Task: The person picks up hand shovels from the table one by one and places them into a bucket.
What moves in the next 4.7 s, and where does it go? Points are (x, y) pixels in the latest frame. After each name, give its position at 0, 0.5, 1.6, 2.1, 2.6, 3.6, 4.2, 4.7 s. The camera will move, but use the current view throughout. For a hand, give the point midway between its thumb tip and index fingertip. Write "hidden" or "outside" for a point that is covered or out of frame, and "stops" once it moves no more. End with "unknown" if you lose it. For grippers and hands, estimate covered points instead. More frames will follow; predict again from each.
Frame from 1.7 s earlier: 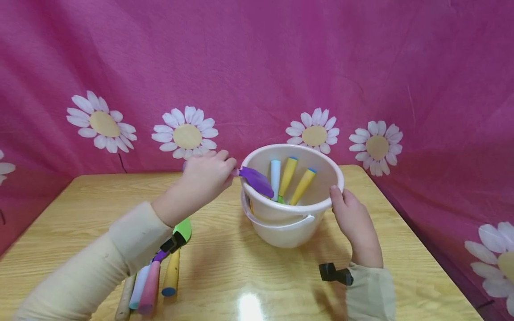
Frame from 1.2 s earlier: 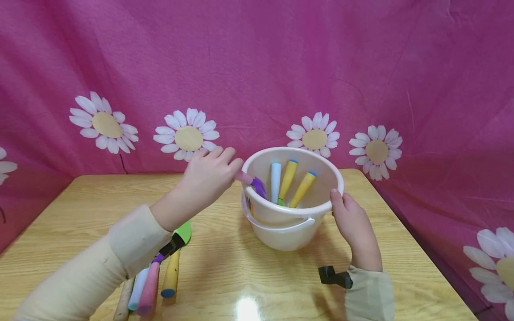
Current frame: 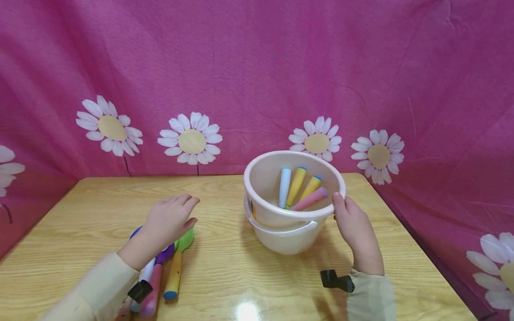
purple shovel with pink handle: (157, 267) (157, 267) (157, 267) hidden hidden (149, 219) (172, 195) (196, 182)
left hand: (203, 208) (179, 230) (169, 267) unknown

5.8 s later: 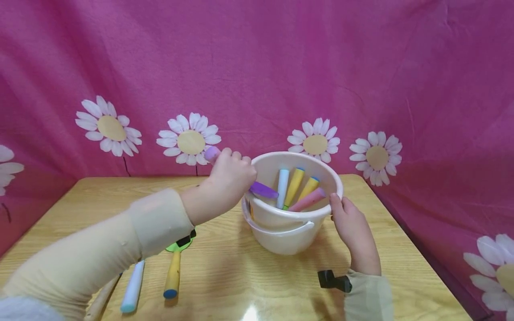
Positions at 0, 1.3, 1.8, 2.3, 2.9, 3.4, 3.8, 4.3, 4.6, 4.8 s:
purple shovel with pink handle: (243, 179) (265, 194) stops
light blue shovel: (139, 267) (139, 267) (139, 267) (139, 267) (140, 259) (141, 256) (144, 242) (147, 218) (154, 204) (156, 197)
left hand: (248, 174) (223, 181) (190, 194) (156, 229) (152, 266) (150, 262) (146, 249) (148, 224) (154, 211) (157, 205)

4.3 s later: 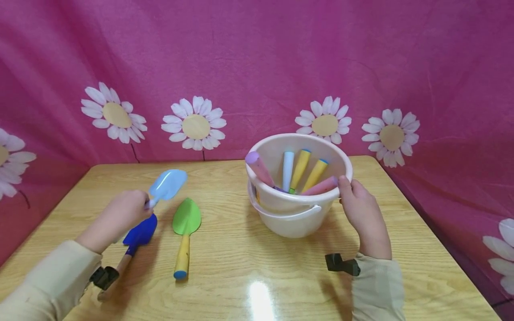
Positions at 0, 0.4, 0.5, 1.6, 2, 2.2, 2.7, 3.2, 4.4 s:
light blue shovel: (152, 203) (158, 189) (159, 183) (213, 148) (245, 148) (258, 146) (287, 161) (277, 171) (267, 171)
left hand: (157, 209) (162, 196) (164, 190) (208, 154) (241, 151) (259, 155) (291, 162) (289, 166) (191, 182)

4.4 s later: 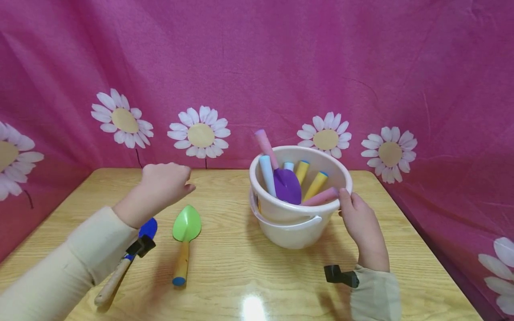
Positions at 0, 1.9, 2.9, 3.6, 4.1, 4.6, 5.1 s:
dark blue shovel with wooden handle: (129, 258) hidden hidden (177, 198) (203, 190) (231, 183) (244, 178)

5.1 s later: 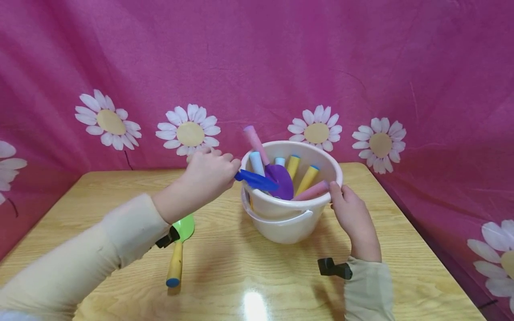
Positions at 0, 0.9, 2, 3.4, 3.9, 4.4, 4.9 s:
dark blue shovel with wooden handle: (234, 175) (265, 189) (261, 187) stops
green shovel with yellow handle: (178, 243) (178, 243) (178, 243) (172, 246) (168, 246) (164, 233) (169, 213)
left hand: (235, 171) (263, 176) (223, 192) (179, 250) (174, 251) (173, 236) (174, 217)

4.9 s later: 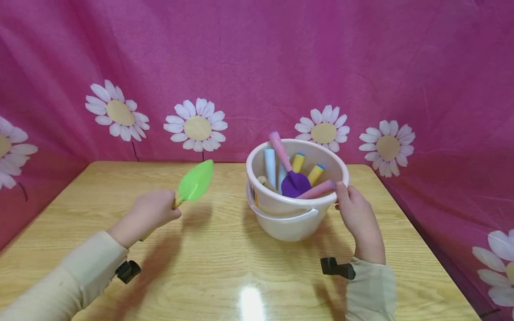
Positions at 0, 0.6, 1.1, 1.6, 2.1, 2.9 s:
green shovel with yellow handle: (175, 205) (189, 181) (220, 165) (246, 169) (267, 169) (275, 185)
left hand: (179, 210) (189, 188) (213, 169) (242, 168) (267, 166) (283, 159)

